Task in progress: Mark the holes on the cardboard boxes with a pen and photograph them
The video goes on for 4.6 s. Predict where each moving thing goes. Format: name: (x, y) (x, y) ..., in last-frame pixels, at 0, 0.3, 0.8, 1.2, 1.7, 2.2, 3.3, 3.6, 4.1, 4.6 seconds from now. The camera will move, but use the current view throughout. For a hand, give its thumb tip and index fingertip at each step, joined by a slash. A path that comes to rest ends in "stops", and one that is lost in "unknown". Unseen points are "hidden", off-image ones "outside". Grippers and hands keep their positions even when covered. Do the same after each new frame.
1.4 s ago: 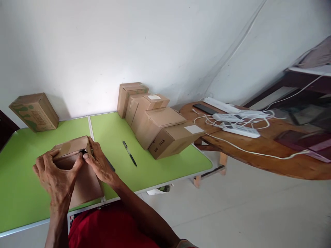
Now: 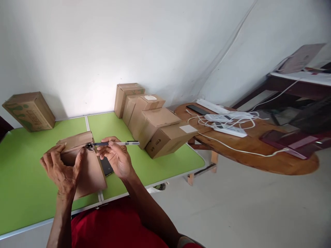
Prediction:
black and silver pen: (115, 143) (113, 151) (115, 153) (125, 147) (119, 143) stops
smartphone: (107, 165) (107, 165) (107, 165) (107, 165) (107, 165) (110, 157) (154, 152) (127, 162) (116, 160) (125, 146)
left hand: (81, 150)/(66, 146) (88, 154)/(66, 145) (89, 155)/(66, 145) (89, 154)/(65, 145) (88, 154)/(64, 143) (87, 154)/(64, 143) (90, 154)/(68, 143) (87, 155)/(67, 144) (84, 153)/(67, 142) (90, 152)/(67, 142)
right hand: (108, 142)/(104, 143) (96, 150)/(94, 148) (96, 152)/(93, 152) (106, 147)/(105, 151) (120, 149)/(121, 151) (107, 158)/(112, 153) (123, 162)/(116, 154) (100, 179)/(94, 158) (99, 181)/(91, 159) (119, 148)/(116, 147)

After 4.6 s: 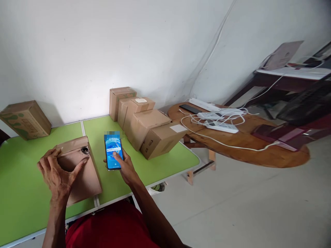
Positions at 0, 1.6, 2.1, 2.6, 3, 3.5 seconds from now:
cardboard box with a hole: (79, 169) (69, 172) (134, 174) (201, 177) (181, 148) (186, 153)
smartphone: (113, 150) (107, 154) stops
left hand: (83, 158)/(61, 149) (72, 173)/(59, 158) unknown
right hand: (112, 152)/(111, 151) (91, 162)/(86, 170) unknown

